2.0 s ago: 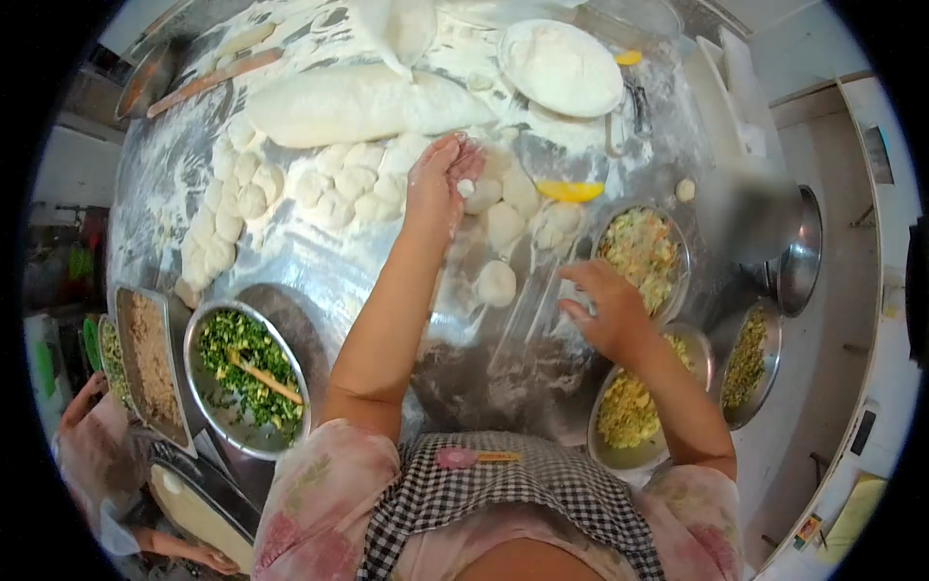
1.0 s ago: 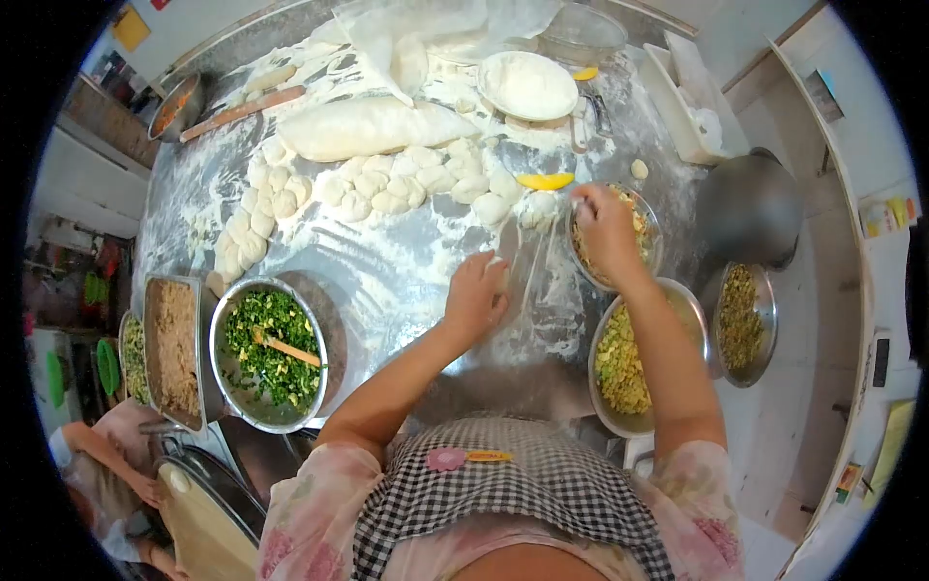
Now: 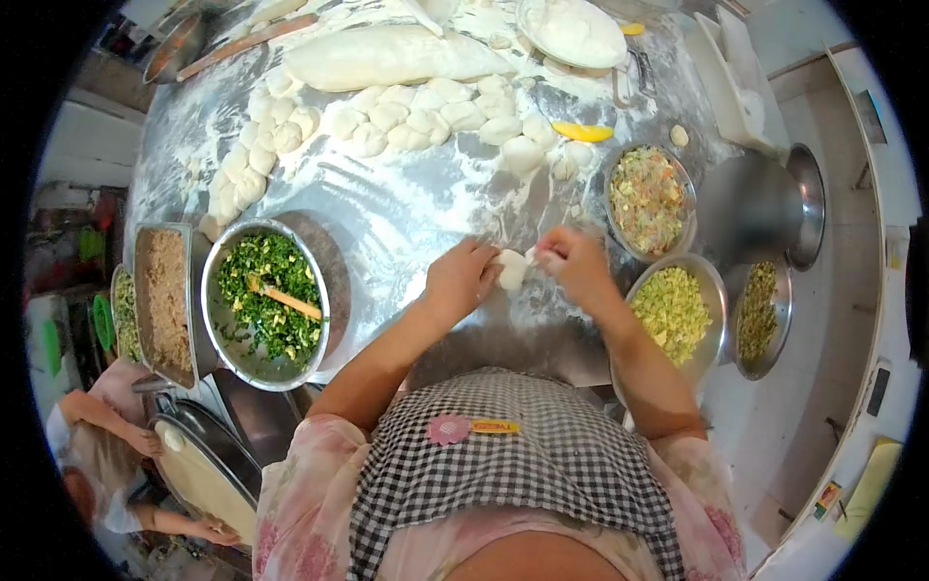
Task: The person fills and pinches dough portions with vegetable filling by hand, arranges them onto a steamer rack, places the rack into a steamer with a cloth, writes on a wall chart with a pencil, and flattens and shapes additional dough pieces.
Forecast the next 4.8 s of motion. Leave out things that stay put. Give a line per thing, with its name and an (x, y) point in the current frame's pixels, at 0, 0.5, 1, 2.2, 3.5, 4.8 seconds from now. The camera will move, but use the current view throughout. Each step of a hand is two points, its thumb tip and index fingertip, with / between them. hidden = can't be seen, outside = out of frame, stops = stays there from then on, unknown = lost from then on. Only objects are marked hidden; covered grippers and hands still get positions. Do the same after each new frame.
white dough portion (bun): (509, 269) hidden hidden hidden (352, 386) (258, 317)
wooden filling spatula: (286, 298) (286, 298) (286, 298) (286, 298) (286, 298) (269, 330)
left hand: (495, 268)/(493, 253) (510, 301)/(519, 275) (534, 305)/(522, 248) (587, 287)/(558, 243) (381, 373)/(366, 359) (273, 312)/(252, 307)
right hand: (540, 252)/(542, 247) (575, 288)/(573, 278) (569, 350)/(565, 339) (530, 342)/(535, 309) (348, 351)/(357, 343) (282, 351)/(269, 337)

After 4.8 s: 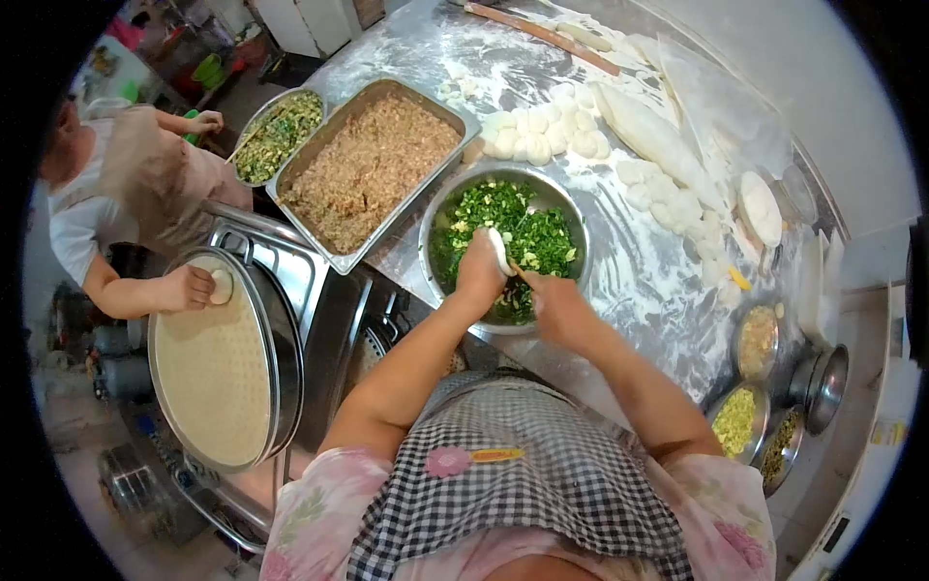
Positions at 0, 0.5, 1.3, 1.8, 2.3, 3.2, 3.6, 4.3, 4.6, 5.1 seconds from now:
white dough portion (bun): (498, 251) (484, 244) (487, 247) (468, 239) (507, 263) (462, 245) (465, 244) (519, 261) (547, 269) (479, 299)
wooden filling spatula: (517, 270) (528, 244) (507, 263) (524, 233) (553, 194) (528, 227) (507, 242) hidden hidden hidden
left hand: (512, 259)/(491, 239) (498, 251)/(479, 227) (498, 261)/(475, 223) (498, 249)/(476, 216) (539, 302)/(526, 224) (486, 260)/(476, 228) (484, 249)/(475, 223) (542, 264)/(532, 226) (584, 307)/(553, 211) (497, 295)/(496, 286)
right hand: (547, 294)/(530, 275) (559, 262)/(537, 237) (533, 293)/(518, 274) (567, 275)/(555, 254) (538, 267)/(529, 229) (593, 257)/(567, 242) (589, 262)/(566, 249) (554, 255)/(550, 242) (570, 261)/(564, 245) (517, 284)/(498, 277)

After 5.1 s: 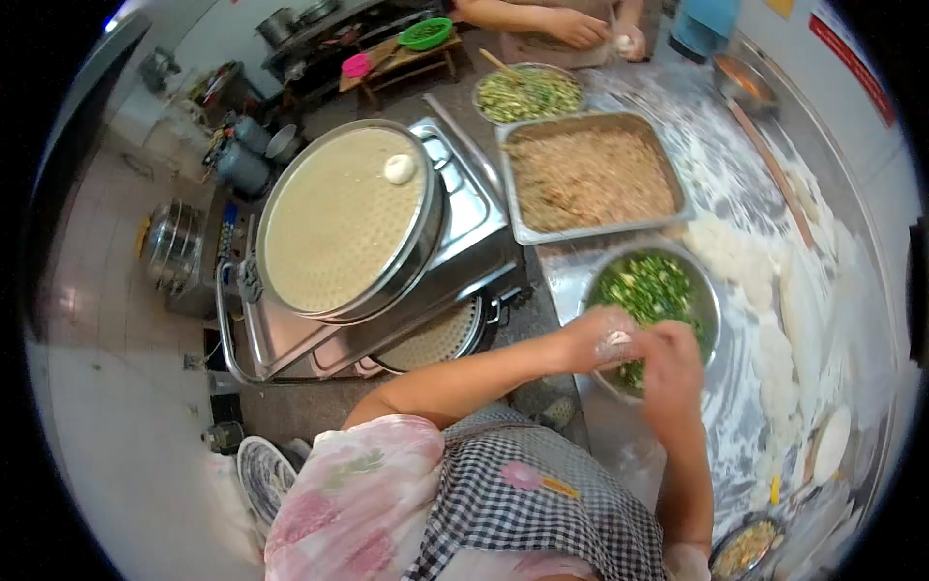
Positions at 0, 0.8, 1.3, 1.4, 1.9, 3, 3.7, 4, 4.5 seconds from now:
white dough portion (bun): (615, 343) (400, 209) (396, 206) (401, 196) (396, 205) stops
left hand: (628, 351)/(631, 343) (397, 206)/(387, 180) (389, 195)/(388, 190) (407, 176)/(402, 164) (767, 377)/(773, 368) (665, 484)/(684, 469) (684, 482)/(707, 450) (675, 459)/(685, 442) (676, 460)/(675, 456)
right hand: (656, 353)/(648, 337) (472, 351)/(470, 344) (521, 395)/(521, 387) (553, 420)/(553, 409) (650, 549)/(651, 539) (713, 518)/(715, 506) (680, 535)/(683, 523) (671, 524)/(667, 524) (692, 470)/(686, 465)

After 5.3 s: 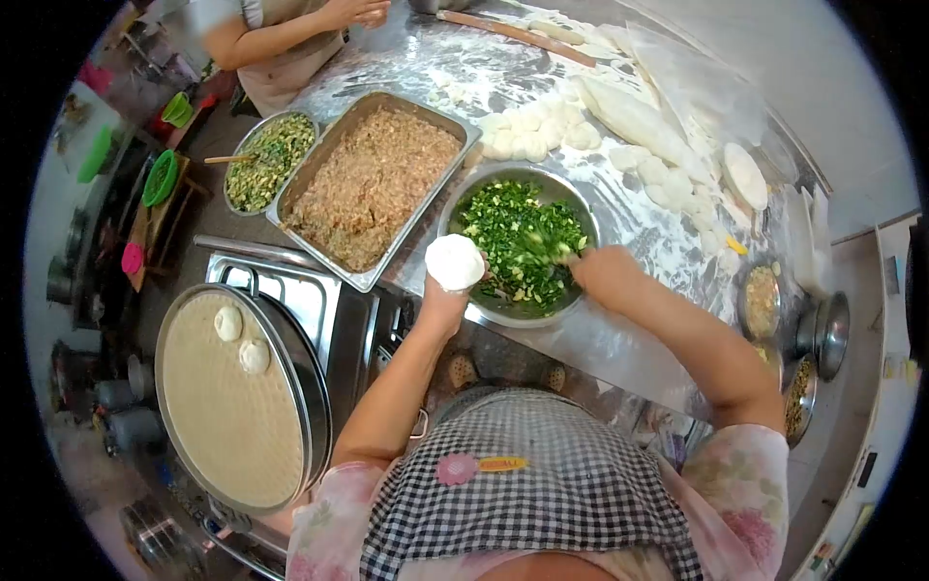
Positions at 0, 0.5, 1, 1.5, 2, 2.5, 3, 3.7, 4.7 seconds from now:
white dough portion (bun): (454, 261) (479, 242) (501, 245) (499, 248) (501, 243) (505, 250) (496, 242) (493, 228) (546, 237)
wooden filling spatula: (553, 251) (538, 245) (523, 267) (524, 266) (523, 252) (537, 245) (533, 238) (542, 213) (532, 186)
left hand: (483, 263)/(476, 248) (499, 251)/(496, 235) (517, 253)/(494, 236) (518, 255)/(493, 234) (511, 252)/(487, 221) (516, 262)/(495, 232) (507, 254)/(484, 222) (518, 236)/(499, 211) (582, 278)/(563, 209)
right hand: (596, 278)/(591, 274) (563, 276)/(555, 267) (552, 288)/(534, 273) (558, 284)/(536, 263) (570, 267)/(549, 258) (580, 267)/(557, 254) (565, 259)/(547, 251) (594, 261)/(574, 244) (603, 237)/(588, 200)

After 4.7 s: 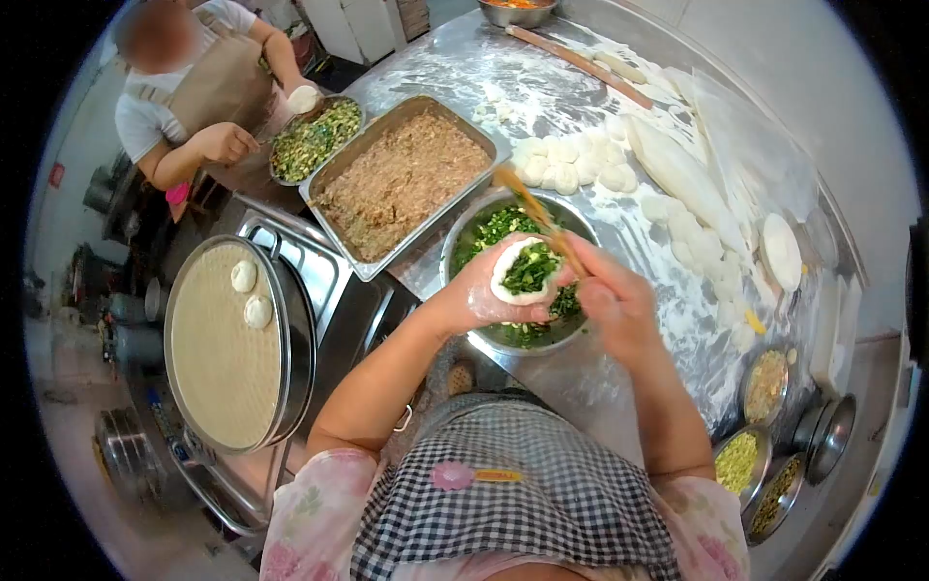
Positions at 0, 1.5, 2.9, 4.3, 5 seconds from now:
white dough portion (bun): (524, 272) (518, 273) (255, 360) (263, 360) (263, 360)
white dough portion (bun): hidden hidden hidden (698, 257) (638, 363)
wooden filling spatula: (540, 218) (595, 292) stops
left hand: (548, 320)/(551, 247) (545, 273)/(536, 243) (261, 358)/(246, 333) (695, 270)/(696, 260) (631, 378)/(636, 362)
right hand: (579, 284)/(570, 243) (549, 273)/(543, 257) (357, 426)/(352, 418) (698, 468)/(693, 458) (667, 391)/(669, 378)

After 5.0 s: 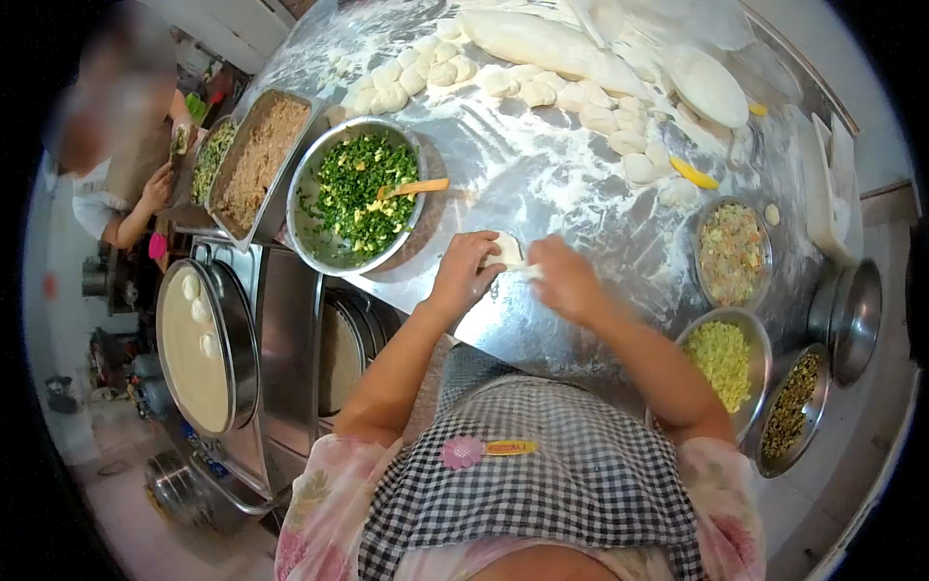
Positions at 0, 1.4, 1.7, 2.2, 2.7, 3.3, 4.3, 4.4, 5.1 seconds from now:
white dough portion (bun): (502, 251) hidden (519, 249) (529, 253) (375, 273) (293, 214) (347, 196) stops
wooden filling spatula: (414, 187) (414, 187) (414, 187) (414, 187) (414, 187) (327, 193) (348, 210) (363, 196) (350, 206)
left hand: (501, 271)/(495, 251) (529, 219)/(510, 205) (528, 217)/(498, 171) (523, 246)/(508, 241) (394, 264)/(402, 245) (305, 215)/(304, 207) (357, 205)/(339, 189) (358, 207)/(341, 187) (354, 205)/(335, 181)
right hand: (544, 277)/(541, 260) (547, 294)/(548, 279) (541, 245)/(545, 250) (563, 253)/(565, 244) (390, 234)/(400, 232) (336, 218)/(342, 210) (353, 223)/(350, 213) (376, 205)/(375, 198) (361, 212)/(357, 208)

